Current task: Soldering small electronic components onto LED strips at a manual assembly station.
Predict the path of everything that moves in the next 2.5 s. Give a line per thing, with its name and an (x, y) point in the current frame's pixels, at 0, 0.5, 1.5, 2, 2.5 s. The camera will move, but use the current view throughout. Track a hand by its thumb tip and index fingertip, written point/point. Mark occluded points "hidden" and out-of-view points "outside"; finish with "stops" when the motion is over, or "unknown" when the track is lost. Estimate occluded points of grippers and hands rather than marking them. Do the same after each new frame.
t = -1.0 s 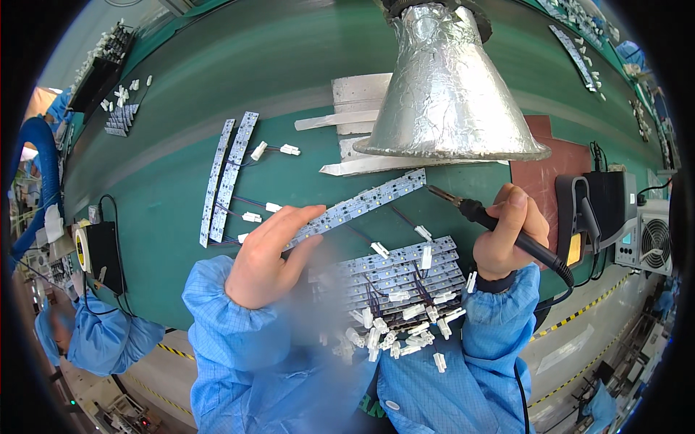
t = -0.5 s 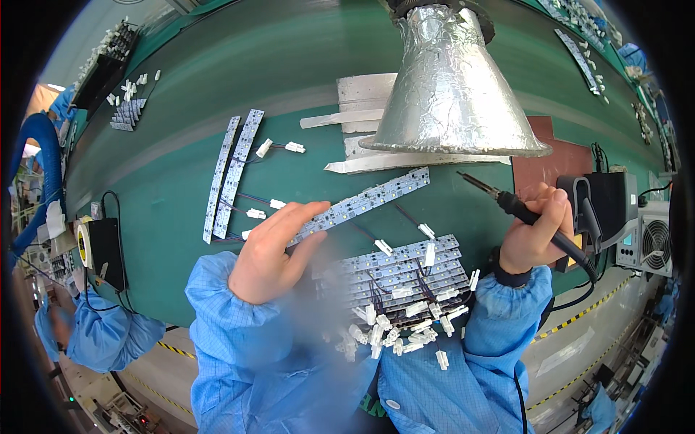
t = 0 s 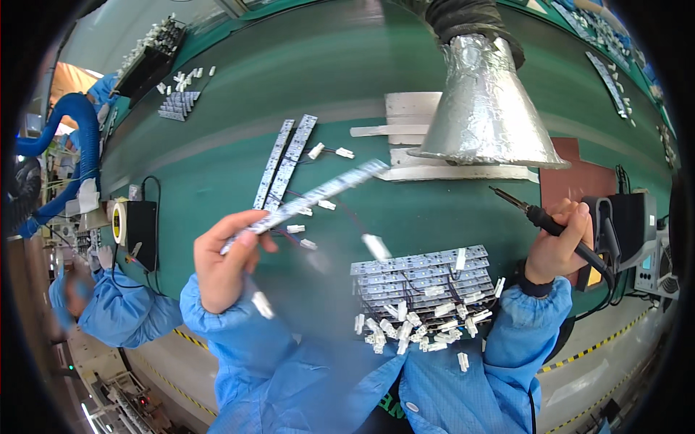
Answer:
black-handled soldering iron: (552, 226) (549, 226) (562, 229) (490, 283) (478, 278)
LED strip with wired connectors: (306, 201) (259, 159) (258, 169) stops
LED strip with wired connectors: (417, 259) (417, 259) (429, 216) (433, 209) (433, 210)
left hand: (256, 229)/(269, 213) (250, 202)/(249, 184) (392, 249)/(393, 236) (403, 238)/(413, 207) (403, 238)/(413, 205)
right hand: (583, 204)/(559, 221) (578, 203)/(556, 220) (594, 210)/(569, 229) (507, 260)/(497, 274) (486, 254)/(484, 271)

